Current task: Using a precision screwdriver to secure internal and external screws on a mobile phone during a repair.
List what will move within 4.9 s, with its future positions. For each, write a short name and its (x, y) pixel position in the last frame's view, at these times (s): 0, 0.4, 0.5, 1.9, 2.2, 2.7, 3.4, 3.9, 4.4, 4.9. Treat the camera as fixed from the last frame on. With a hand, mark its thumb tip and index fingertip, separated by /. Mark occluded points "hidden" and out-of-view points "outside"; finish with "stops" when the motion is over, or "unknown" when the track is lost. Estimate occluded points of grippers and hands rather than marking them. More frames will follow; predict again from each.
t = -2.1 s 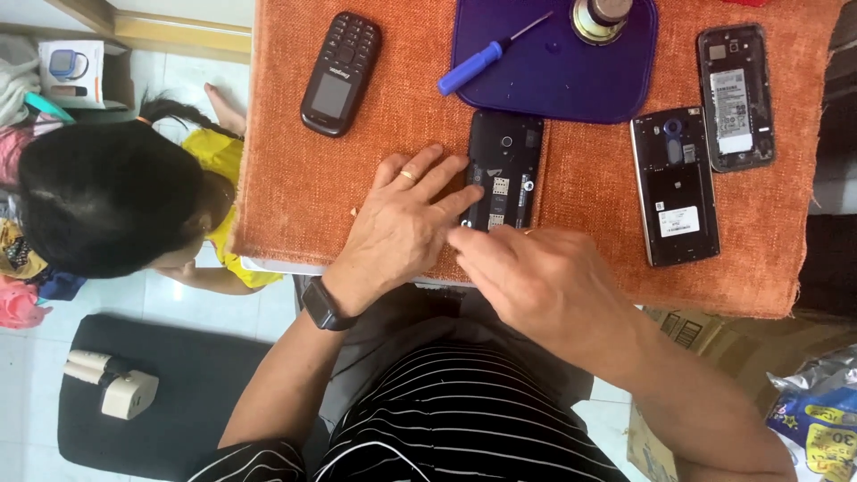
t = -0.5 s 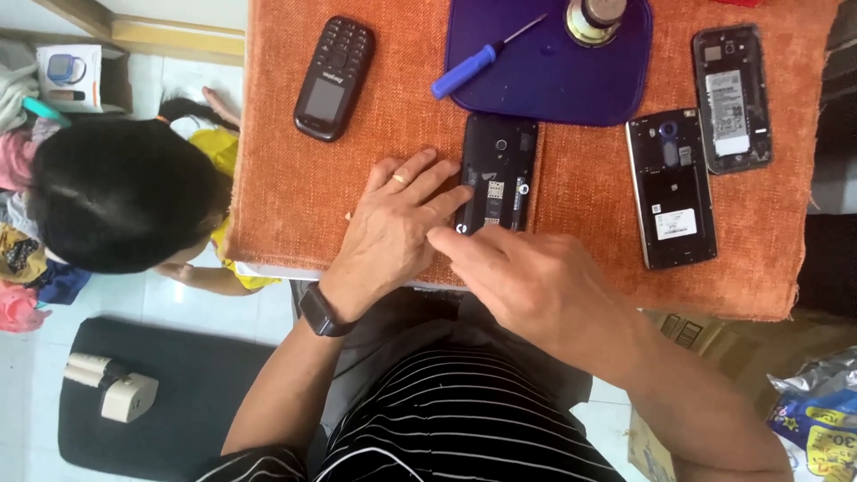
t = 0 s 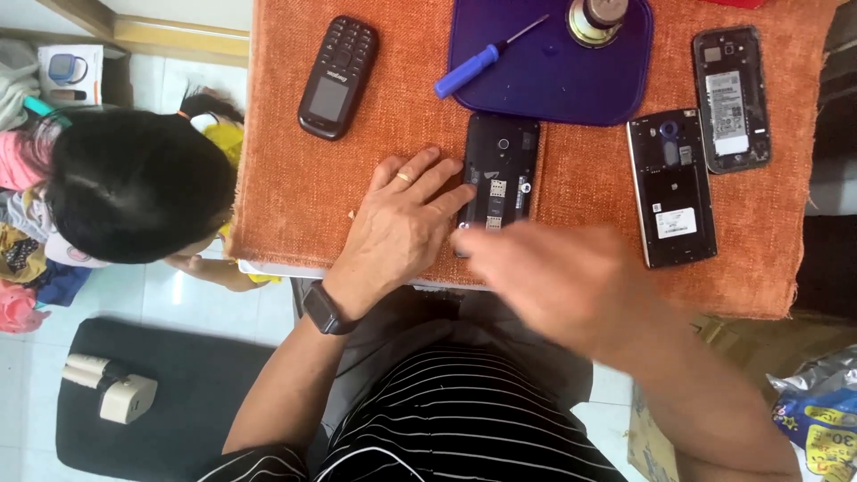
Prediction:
black precision screwdriver: hidden (603, 128) (605, 125) (592, 85) (595, 90) (597, 87) (600, 90) (597, 95) (596, 107) (592, 108)
right hand: (476, 254)/(472, 242) (593, 114)/(606, 74) (598, 107)/(610, 72) (566, 80)/(565, 28) (573, 87)/(563, 41) (576, 91)/(571, 36) (566, 91)/(569, 42) (570, 96)/(570, 47) (566, 105)/(563, 66) (570, 105)/(552, 63)

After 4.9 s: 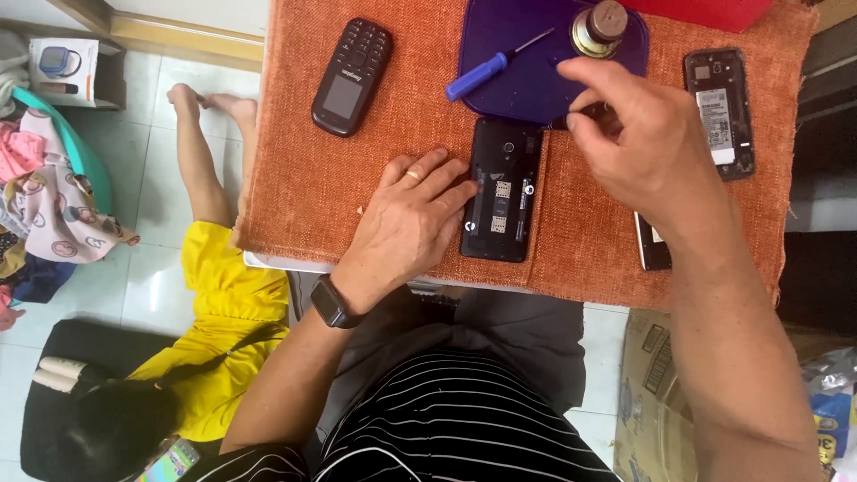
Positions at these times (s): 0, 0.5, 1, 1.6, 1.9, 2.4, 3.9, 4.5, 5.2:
black precision screwdriver: (600, 111) (610, 109) (607, 111) (618, 98) (600, 103) (588, 104) (590, 101) (570, 95) (575, 126)
right hand: (579, 108)/(564, 67) (592, 104)/(581, 66) (586, 108)/(577, 68) (591, 91)/(594, 51) (574, 98)/(574, 61) (577, 102)/(557, 62) (570, 97)/(566, 53) (542, 89)/(530, 52) (570, 123)/(531, 90)

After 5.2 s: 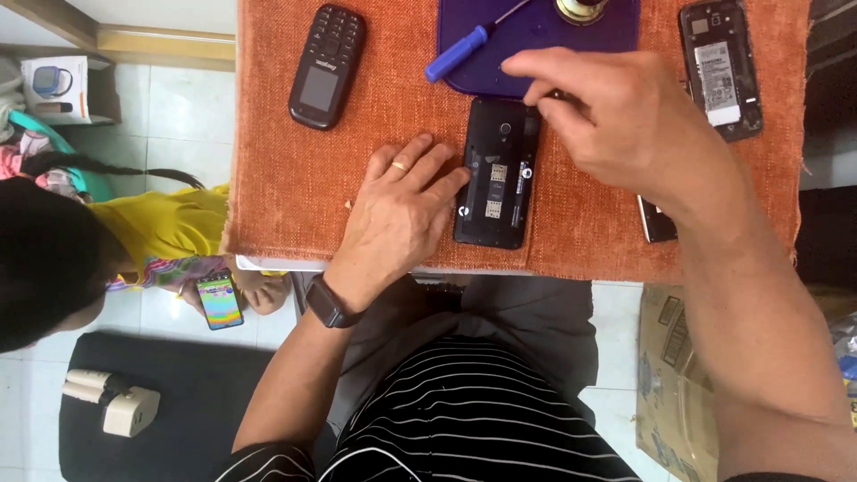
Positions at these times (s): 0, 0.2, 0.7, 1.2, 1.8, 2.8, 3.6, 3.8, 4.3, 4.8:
black precision screwdriver: (560, 95) (597, 68) (652, 178) (662, 185) (660, 139) (566, 59) (550, 56) (552, 58) (560, 66) (564, 58)
left hand: (452, 187)/(466, 172) (458, 207)/(475, 184) (595, 437)/(600, 393) (522, 250)/(519, 194) (499, 248)/(489, 201) stops
right hand: (555, 93)/(510, 60) (580, 59)/(560, 3) (627, 165)/(648, 114) (647, 173)/(689, 126) (640, 122)/(692, 69) (546, 50)/(550, 25) (534, 54)/(509, 17) (535, 51)/(507, 32) (529, 59)/(504, 23) (539, 54)/(514, 27)

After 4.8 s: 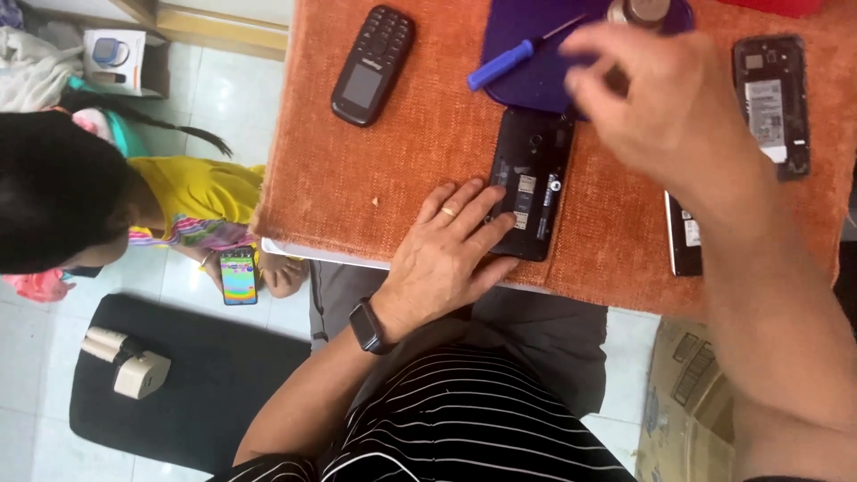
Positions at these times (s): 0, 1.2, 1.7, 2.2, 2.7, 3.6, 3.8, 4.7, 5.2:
black precision screwdriver: (609, 80) (611, 74) (614, 82) (613, 94) (625, 83) (630, 82) (636, 73) (628, 66) (609, 85)
right hand: (584, 73)/(562, 44) (579, 71)/(565, 29) (584, 86)/(554, 42) (591, 95)/(559, 60) (600, 79)/(570, 45) (603, 83)/(578, 43) (593, 74)/(594, 30) (593, 65)/(584, 27) (582, 89)/(565, 35)

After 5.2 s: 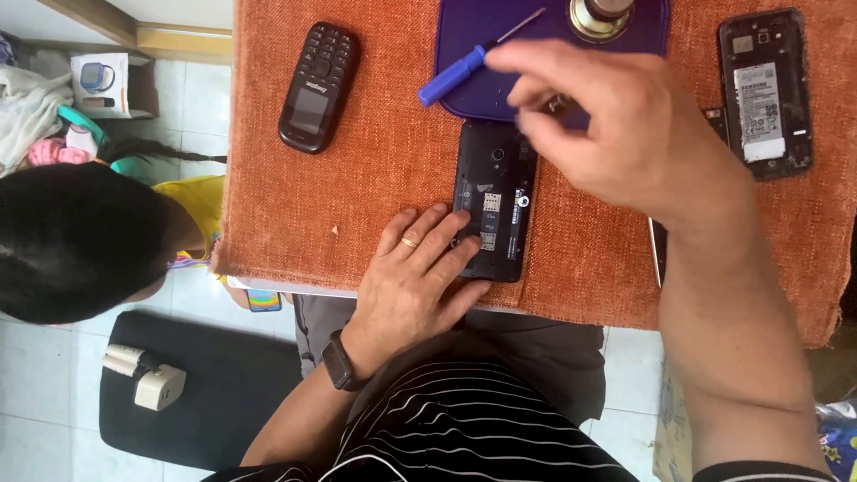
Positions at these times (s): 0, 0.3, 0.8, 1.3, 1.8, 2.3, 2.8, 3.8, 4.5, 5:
black precision screwdriver: (553, 104) (558, 102) (593, 94) (564, 85) (572, 78) (567, 81) (576, 77) (561, 87) stops
right hand: (527, 108)/(496, 54) (534, 100)/(501, 44) (531, 91)/(535, 32) (541, 92)/(518, 14) (536, 89)/(516, 28) (528, 104)/(519, 20) (553, 75)/(526, 23) (552, 90)/(502, 52) (551, 95)/(500, 62) (541, 84)/(504, 64)

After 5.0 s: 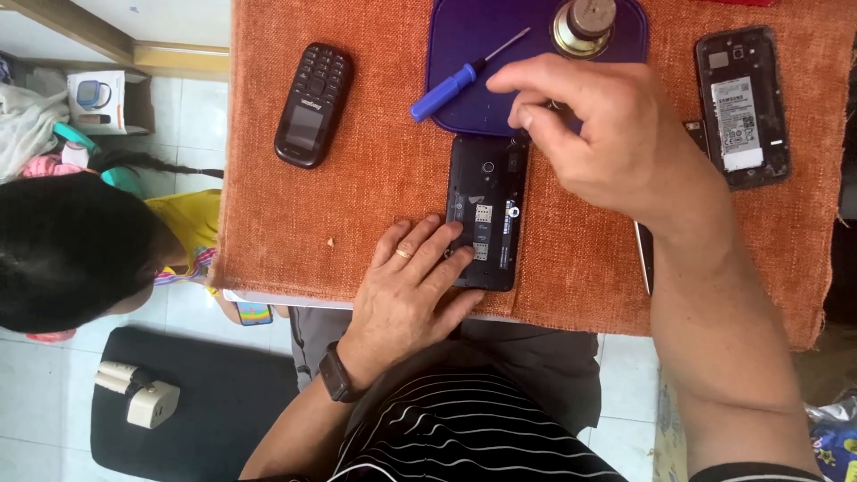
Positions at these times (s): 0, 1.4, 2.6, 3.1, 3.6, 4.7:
right hand: (529, 100)/(493, 83) (509, 104)/(501, 61) (533, 105)/(491, 59) (529, 105)/(488, 63) (524, 101)/(488, 70) (526, 97)/(493, 70)

